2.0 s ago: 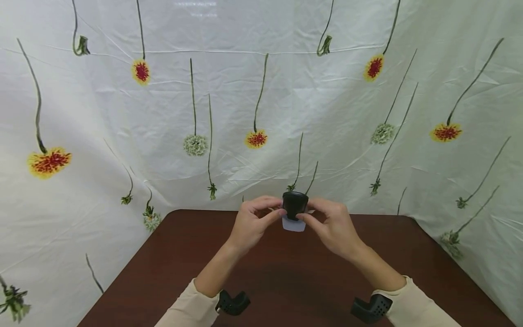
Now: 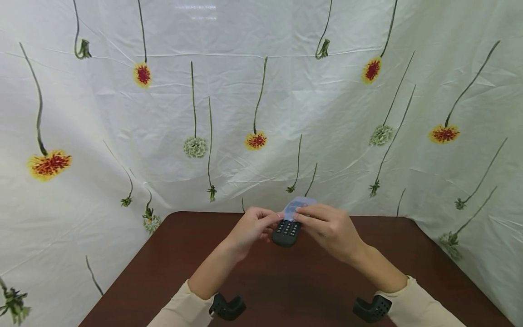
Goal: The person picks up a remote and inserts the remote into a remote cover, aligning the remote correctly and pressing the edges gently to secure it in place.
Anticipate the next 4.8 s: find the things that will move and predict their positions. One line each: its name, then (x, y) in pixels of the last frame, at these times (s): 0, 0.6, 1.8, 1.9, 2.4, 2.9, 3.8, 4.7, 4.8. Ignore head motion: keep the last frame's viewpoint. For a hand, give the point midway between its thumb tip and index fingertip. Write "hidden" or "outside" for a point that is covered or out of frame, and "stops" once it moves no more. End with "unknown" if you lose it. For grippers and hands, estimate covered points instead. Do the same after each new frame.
black remote control: (291, 222) (291, 224) (292, 219) (293, 219) (296, 221) (305, 225) (296, 240) (288, 225) (290, 224)
translucent remote cover: (299, 207) (298, 204) (295, 191) (296, 190) (301, 193) (310, 196) (299, 206) (293, 195) (293, 195)
left hand: (275, 220) (275, 223) (277, 221) (278, 220) (280, 223) (274, 225) (283, 233) (274, 217) (276, 218)
right hand: (287, 221) (285, 222) (296, 206) (291, 209) (287, 213) (298, 215) (287, 228) (272, 244) (272, 243)

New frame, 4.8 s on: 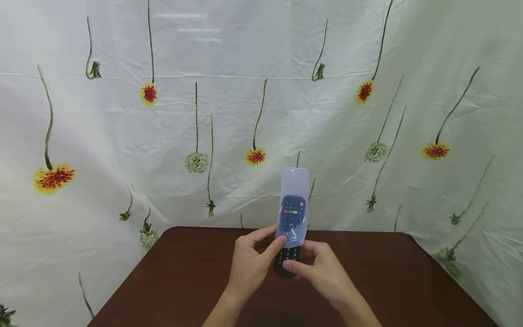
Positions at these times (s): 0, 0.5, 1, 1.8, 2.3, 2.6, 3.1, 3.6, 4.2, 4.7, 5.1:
black remote control: (289, 236) (289, 235) (287, 232) (295, 239) (305, 232) (302, 229) (300, 226) (296, 223) (296, 223) (292, 224) (286, 227)
translucent remote cover: (293, 207) (291, 208) (287, 206) (293, 211) (305, 205) (303, 202) (303, 204) (296, 202) (297, 202) (292, 204) (286, 207)
left hand: (276, 229) (274, 231) (272, 229) (283, 235) (293, 256) (291, 252) (290, 249) (287, 247) (281, 245) (262, 226) (266, 227)
right hand: (272, 255) (273, 254) (288, 234) (296, 235) (306, 229) (304, 229) (300, 232) (292, 230) (289, 234) (285, 236) (281, 238)

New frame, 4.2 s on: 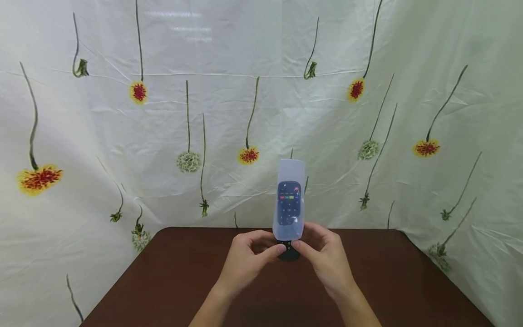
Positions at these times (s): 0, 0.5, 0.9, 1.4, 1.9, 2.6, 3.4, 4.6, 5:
black remote control: (288, 221) (285, 222) (278, 225) (278, 226) (278, 226) (279, 226) (280, 226) (294, 213) (293, 214)
translucent remote cover: (289, 200) (285, 202) (278, 205) (277, 206) (278, 206) (278, 207) (277, 208) (295, 196) (295, 197)
left hand: (274, 243) (254, 224) (258, 225) (259, 226) (260, 227) (263, 230) (265, 232) (278, 244) (277, 246)
right hand: (281, 232) (278, 234) (273, 236) (272, 237) (273, 237) (274, 236) (276, 234) (287, 225) (287, 226)

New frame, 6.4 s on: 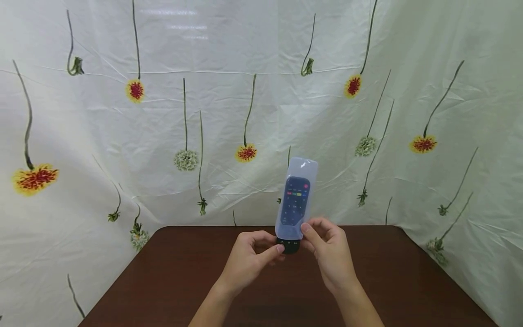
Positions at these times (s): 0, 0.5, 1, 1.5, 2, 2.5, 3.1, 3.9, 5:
black remote control: (293, 213) (292, 213) (292, 212) (291, 212) (290, 211) (289, 206) (281, 210) (271, 219) (282, 207)
translucent remote cover: (297, 198) (296, 200) (295, 203) (294, 203) (290, 203) (290, 199) (283, 202) (271, 211) (283, 203)
left hand: (274, 246) (273, 245) (270, 243) (270, 243) (272, 245) (271, 240) (263, 242) (252, 223) (264, 233)
right hand: (291, 226) (290, 227) (289, 231) (289, 232) (289, 229) (279, 231) (273, 234) (264, 240) (273, 230)

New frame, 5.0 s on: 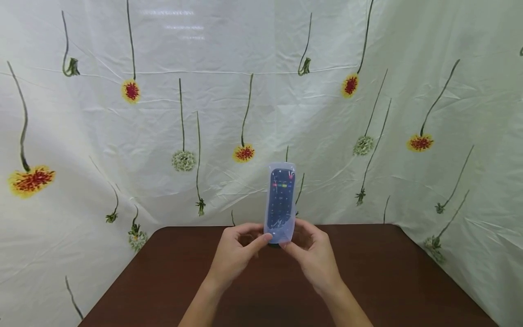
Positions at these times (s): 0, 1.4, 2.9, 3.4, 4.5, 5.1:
black remote control: (279, 207) (283, 205) (285, 205) (290, 211) (264, 221) (265, 215)
translucent remote cover: (280, 203) (282, 201) (286, 201) (291, 207) (264, 218) (264, 214)
left hand: (261, 233) (269, 243) (265, 242) (264, 246) (248, 220) (251, 225)
right hand: (271, 230) (284, 226) (279, 226) (274, 227) (257, 240) (260, 235)

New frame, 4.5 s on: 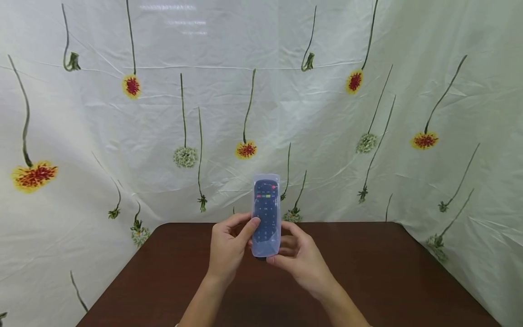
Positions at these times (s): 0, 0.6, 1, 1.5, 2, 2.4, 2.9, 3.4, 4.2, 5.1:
black remote control: (266, 219) (267, 213) (266, 214) (272, 220) (276, 222) (280, 224) (278, 227) (279, 231) (278, 234) (278, 236)
translucent remote cover: (266, 215) (266, 212) (266, 213) (272, 219) (276, 221) (280, 222) (278, 226) (278, 229) (278, 229) (278, 245)
left hand: (250, 217) (253, 222) (252, 221) (258, 227) (253, 221) (262, 234) (263, 238) (264, 240) (263, 239) (261, 231)
right hand: (259, 238) (262, 232) (263, 234) (265, 232) (268, 233) (273, 232) (272, 234) (276, 234) (271, 235) (271, 236)

